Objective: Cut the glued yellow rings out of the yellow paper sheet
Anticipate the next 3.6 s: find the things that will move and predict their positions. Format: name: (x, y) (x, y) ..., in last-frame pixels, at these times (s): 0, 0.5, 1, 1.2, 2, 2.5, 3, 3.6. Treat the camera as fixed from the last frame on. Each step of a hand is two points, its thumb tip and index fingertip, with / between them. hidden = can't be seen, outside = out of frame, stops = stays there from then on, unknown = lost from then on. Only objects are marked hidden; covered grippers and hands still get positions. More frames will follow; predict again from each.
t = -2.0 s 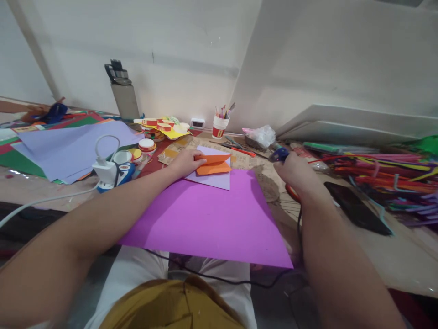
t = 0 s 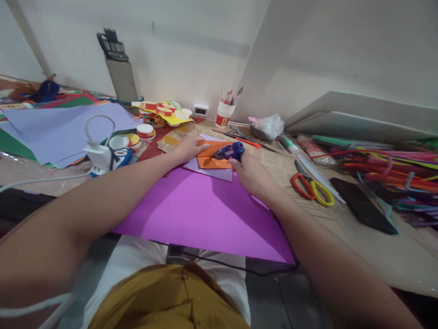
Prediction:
blue hot glue gun: (232, 152) (245, 150) (234, 152) (231, 150) (224, 152) (227, 153) (222, 152) (223, 154)
right hand: (233, 159)/(232, 158) (243, 157)/(242, 160) (234, 158)/(232, 159) (231, 156)/(230, 159) (224, 159)/(223, 159) (228, 160)/(228, 160) (223, 159)/(223, 158) (225, 160)/(224, 162)

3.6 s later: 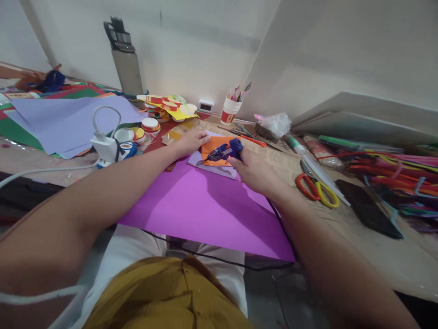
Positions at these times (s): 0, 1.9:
blue hot glue gun: (229, 150) (245, 149)
right hand: (229, 157)/(228, 159) (243, 155)/(244, 159)

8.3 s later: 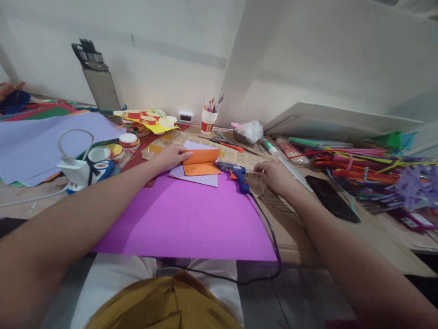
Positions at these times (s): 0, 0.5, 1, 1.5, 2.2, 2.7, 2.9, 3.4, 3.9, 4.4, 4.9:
blue hot glue gun: (236, 174) (236, 174) (236, 174) (236, 174) (236, 174) (236, 174) (236, 174) (233, 169) (232, 159) (224, 157) (226, 159)
long translucent glue stick: (255, 173) (255, 173) (253, 172) (251, 172) (252, 171) (252, 170) (259, 172) (278, 176) (293, 139) (285, 122) (293, 133)
right hand: (258, 172)/(254, 173) (257, 172)/(254, 173) (253, 173)/(251, 174) (252, 172)/(249, 173) (248, 170)/(246, 173) (247, 169)/(243, 172) (248, 166)/(248, 167) (235, 179)/(239, 184) (234, 177)/(231, 166) (224, 168)/(223, 166) (226, 169)/(224, 164)

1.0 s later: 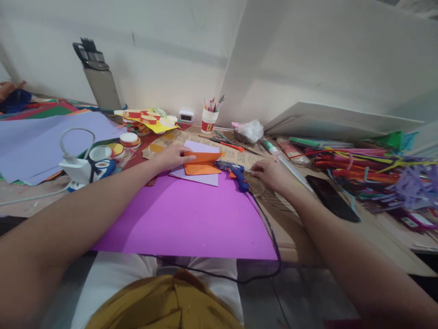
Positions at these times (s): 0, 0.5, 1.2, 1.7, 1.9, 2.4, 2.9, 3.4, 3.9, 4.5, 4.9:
blue hot glue gun: (235, 173) (235, 173) (235, 173) (235, 173) (235, 173) (233, 169) (232, 159) (224, 157) (226, 158) (228, 159) (232, 157)
long translucent glue stick: (253, 172) (252, 172) (252, 171) (252, 170) (259, 171) (278, 176) (294, 138) (285, 121) (294, 132) (294, 132) (299, 132)
right hand: (253, 172)/(252, 173) (252, 172)/(249, 173) (249, 169)/(246, 172) (247, 169)/(244, 172) (248, 165)/(248, 167) (235, 178)/(239, 183) (235, 176)/(231, 166) (224, 168)/(223, 166) (227, 168)/(225, 164) (230, 169)/(228, 165) (233, 167)/(232, 162)

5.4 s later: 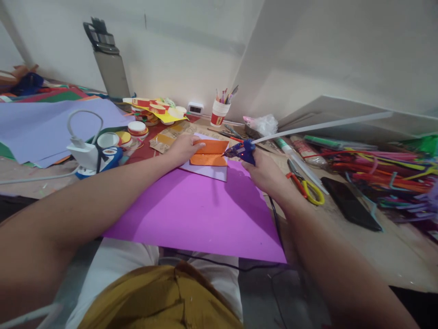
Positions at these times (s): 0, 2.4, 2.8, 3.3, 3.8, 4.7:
blue hot glue gun: (243, 151) (235, 151) (236, 153) (236, 154) (234, 153) (243, 154)
long translucent glue stick: (322, 125) (308, 132) (308, 131) (308, 126) (304, 132) (326, 124)
right hand: (243, 161)/(241, 155) (234, 160)/(233, 157) (234, 160)/(233, 155) (233, 160)/(232, 156) (233, 161)/(232, 157) (242, 161)/(241, 162)

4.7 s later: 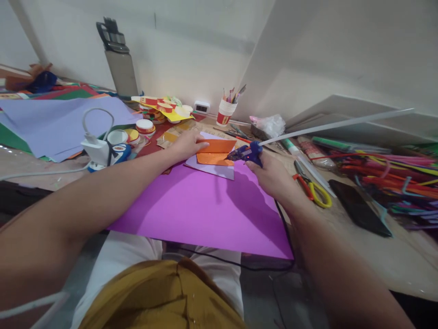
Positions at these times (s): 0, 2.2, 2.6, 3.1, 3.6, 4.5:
blue hot glue gun: (248, 154) (256, 152) (251, 149) (258, 154) (259, 153) (253, 153)
long translucent glue stick: (335, 124) (334, 122) (327, 121) (343, 119) (342, 119) (328, 120)
right hand: (247, 160)/(246, 161) (254, 160)/(254, 160) (251, 157)/(251, 155) (258, 162)/(258, 164) (259, 162)/(262, 167) (253, 161)/(254, 164)

